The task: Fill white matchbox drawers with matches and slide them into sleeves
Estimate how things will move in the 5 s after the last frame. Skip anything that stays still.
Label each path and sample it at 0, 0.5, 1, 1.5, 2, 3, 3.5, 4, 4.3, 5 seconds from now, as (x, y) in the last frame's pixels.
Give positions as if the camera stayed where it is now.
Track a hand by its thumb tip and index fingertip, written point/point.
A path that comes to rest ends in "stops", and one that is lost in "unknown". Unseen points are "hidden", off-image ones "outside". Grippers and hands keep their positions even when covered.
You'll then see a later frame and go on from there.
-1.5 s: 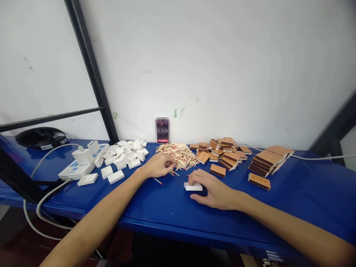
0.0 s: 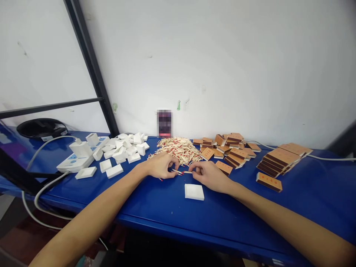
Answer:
white matchbox drawer: (194, 192) (194, 192) (194, 192) (194, 192) (194, 192) (194, 192) (193, 199) (191, 205) stops
small bunch of red-tipped matches: (186, 172) (188, 174) (187, 177) (187, 178) (186, 175) (188, 177) (187, 186) (186, 184) (188, 183) (189, 183)
left hand: (177, 174)/(177, 173) (176, 172)/(181, 176) (184, 174)/(186, 173) (183, 163)/(179, 165) (177, 171)/(179, 171) (158, 163)/(159, 164) (159, 167)/(163, 168) (164, 161)/(166, 161) (164, 169)/(164, 170) (167, 176)/(163, 175)
right hand: (195, 174)/(191, 175) (195, 174)/(192, 176) (193, 175)/(187, 172) (192, 175)/(185, 174) (191, 176)/(192, 178) (191, 177)/(193, 180) (190, 186)/(193, 188) (191, 185)/(193, 187) (193, 177)/(195, 180) (207, 159)/(204, 149)

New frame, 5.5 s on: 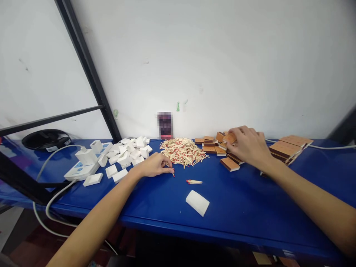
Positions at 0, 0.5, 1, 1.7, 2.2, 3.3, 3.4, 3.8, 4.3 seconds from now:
brown matchbox sleeve: (230, 138) (233, 134) (236, 134) stops
left hand: (175, 173)/(172, 172) (179, 170)/(174, 171) (170, 170)/(172, 170) (184, 172)/(186, 173) (186, 159)/(186, 162) (181, 161)/(182, 163) (176, 156)/(173, 159) (168, 148)/(160, 149) (165, 168)/(165, 169)
right hand: (226, 141)/(228, 134) (227, 140)/(228, 137) (198, 181)/(196, 178) (201, 169)/(197, 169) (200, 171)/(199, 173) (203, 171)/(207, 173) (206, 172)/(208, 174) (195, 170)/(200, 173) (200, 171)/(205, 174)

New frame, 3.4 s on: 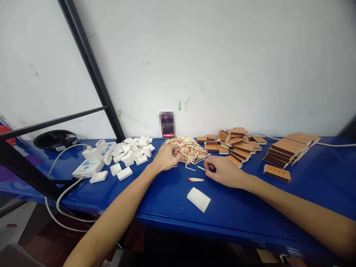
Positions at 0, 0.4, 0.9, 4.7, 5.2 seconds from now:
left hand: (177, 155)/(175, 157) (170, 147)/(162, 148) (167, 166)/(167, 167) unknown
right hand: (207, 169)/(209, 171) (197, 168)/(201, 171) (202, 169)/(207, 172) (210, 167)/(199, 168) (209, 168)/(203, 170)

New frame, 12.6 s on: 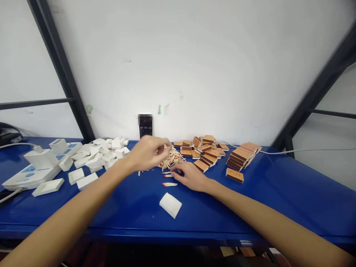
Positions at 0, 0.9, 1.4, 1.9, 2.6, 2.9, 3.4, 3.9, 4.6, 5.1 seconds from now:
small bunch of red-tipped matches: (169, 184) (169, 184) (169, 184) (169, 184) (171, 179) stops
right hand: (173, 173)/(171, 174) (177, 175)/(172, 176) (175, 176)/(171, 175) (174, 180)/(174, 181) (172, 180)/(175, 180) (173, 180)/(176, 179) (174, 180)/(177, 181) (173, 179)/(175, 181) (178, 181)/(174, 174) (187, 178)/(187, 179)

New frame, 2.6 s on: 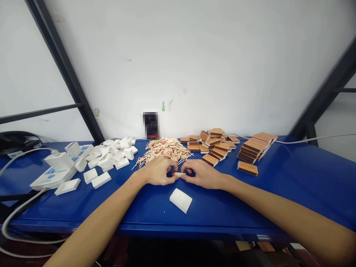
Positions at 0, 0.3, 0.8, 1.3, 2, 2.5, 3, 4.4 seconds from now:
left hand: (175, 178)/(174, 175) (174, 177)/(174, 176) (174, 178)/(174, 176) (174, 178)/(175, 176) (177, 175)/(177, 174) (177, 174)/(177, 174) (175, 175)/(176, 175) (176, 176)/(163, 173)
right hand: (180, 176)/(183, 175) (181, 175)/(184, 175) (182, 175)/(185, 177) (181, 174)/(183, 176) (187, 176)/(182, 169) (195, 173)/(195, 174) (192, 168)/(186, 171) (182, 176)/(175, 173)

